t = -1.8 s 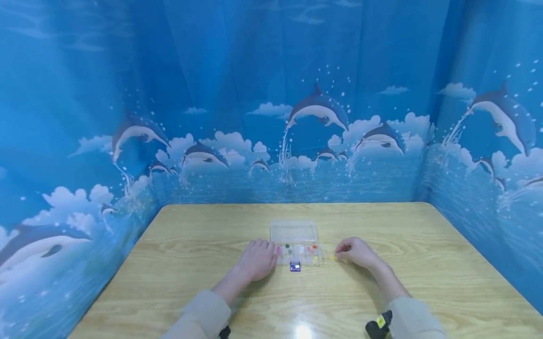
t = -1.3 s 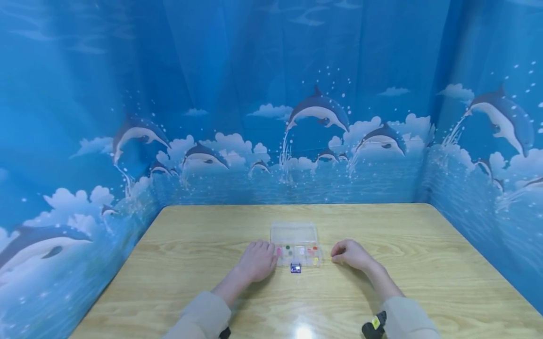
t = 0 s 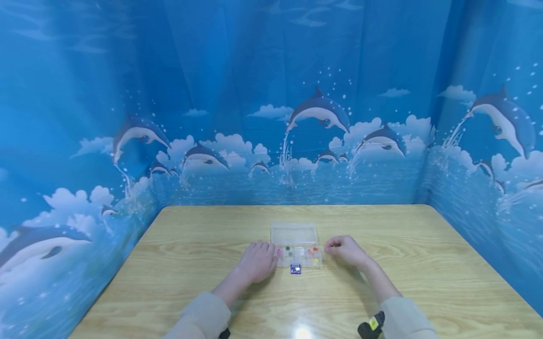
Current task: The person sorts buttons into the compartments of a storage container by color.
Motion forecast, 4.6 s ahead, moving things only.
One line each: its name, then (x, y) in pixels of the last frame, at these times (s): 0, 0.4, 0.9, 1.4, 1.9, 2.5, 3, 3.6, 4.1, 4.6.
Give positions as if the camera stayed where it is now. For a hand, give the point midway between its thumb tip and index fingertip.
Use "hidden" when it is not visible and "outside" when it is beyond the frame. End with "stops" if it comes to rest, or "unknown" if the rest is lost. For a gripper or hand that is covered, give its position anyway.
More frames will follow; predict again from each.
yellow button: (325, 250) (319, 250) (312, 252) (313, 260) stops
right hand: (325, 251) (319, 251) (313, 253) (316, 249) (329, 246) (346, 240) (354, 241) (350, 249) stops

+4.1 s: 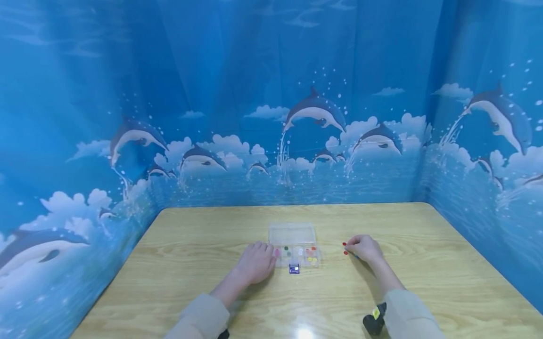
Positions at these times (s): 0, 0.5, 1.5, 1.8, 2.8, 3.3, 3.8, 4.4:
light blue button: (346, 249) (346, 248) (336, 238) (326, 240) (302, 250) (301, 258) stops
right hand: (348, 249) (348, 249) (336, 239) (326, 242) (304, 251) (311, 247) (337, 238) (360, 253)

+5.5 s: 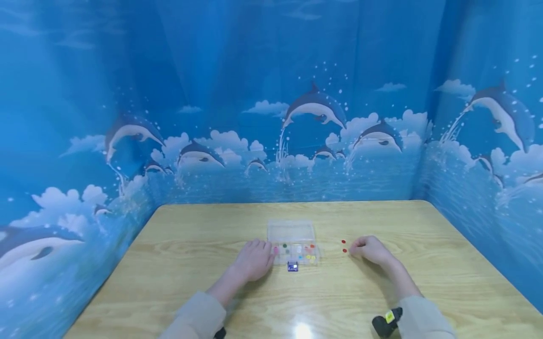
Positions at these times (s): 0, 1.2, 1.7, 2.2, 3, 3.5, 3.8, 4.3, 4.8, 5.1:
light blue button: (350, 250) (325, 238) (313, 240) (306, 242) (299, 248) (300, 250) (302, 259) stops
right hand: (350, 252) (325, 240) (315, 241) (308, 243) (300, 249) (300, 249) (309, 242) (329, 233) (342, 231) (344, 233)

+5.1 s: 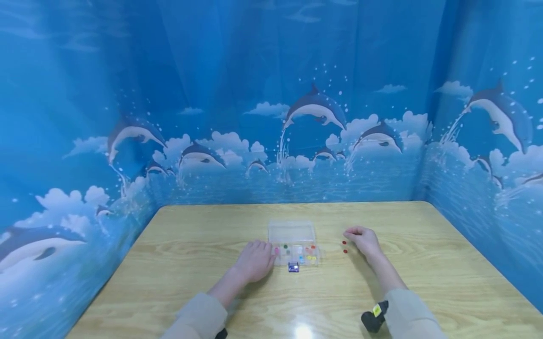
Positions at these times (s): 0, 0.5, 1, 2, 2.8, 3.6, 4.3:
red button: (344, 242) (344, 242) (344, 243) (344, 245) (345, 244) (342, 239) (330, 234)
right hand: (345, 234) (345, 239) (345, 243) (345, 246) (345, 243) (343, 241) (331, 236)

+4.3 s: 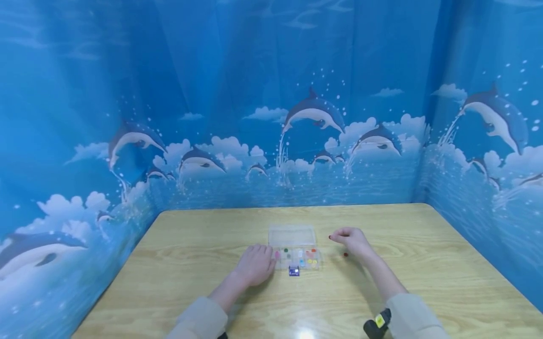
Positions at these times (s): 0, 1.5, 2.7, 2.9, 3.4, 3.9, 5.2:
red button: (330, 236) (299, 245) (289, 252) (289, 262) stops
right hand: (331, 239) (300, 246) (289, 253) (289, 251) (300, 243) (320, 237) (347, 244)

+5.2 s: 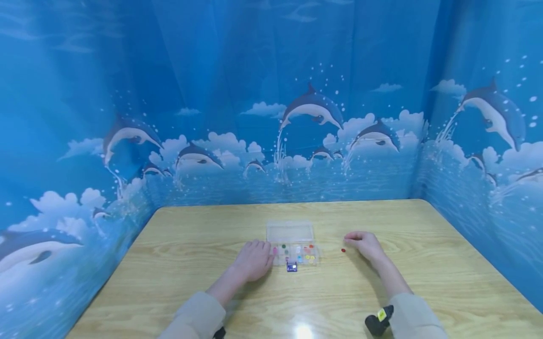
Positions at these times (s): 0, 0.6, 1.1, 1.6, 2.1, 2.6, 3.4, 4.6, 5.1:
red button: (343, 250) (343, 250) (343, 250) (343, 251) (343, 251) (344, 250) (341, 242) (320, 234) (308, 238)
right hand: (345, 240) (344, 246) (343, 249) (343, 249) (343, 252) (345, 250) (341, 241) (320, 235) (309, 239)

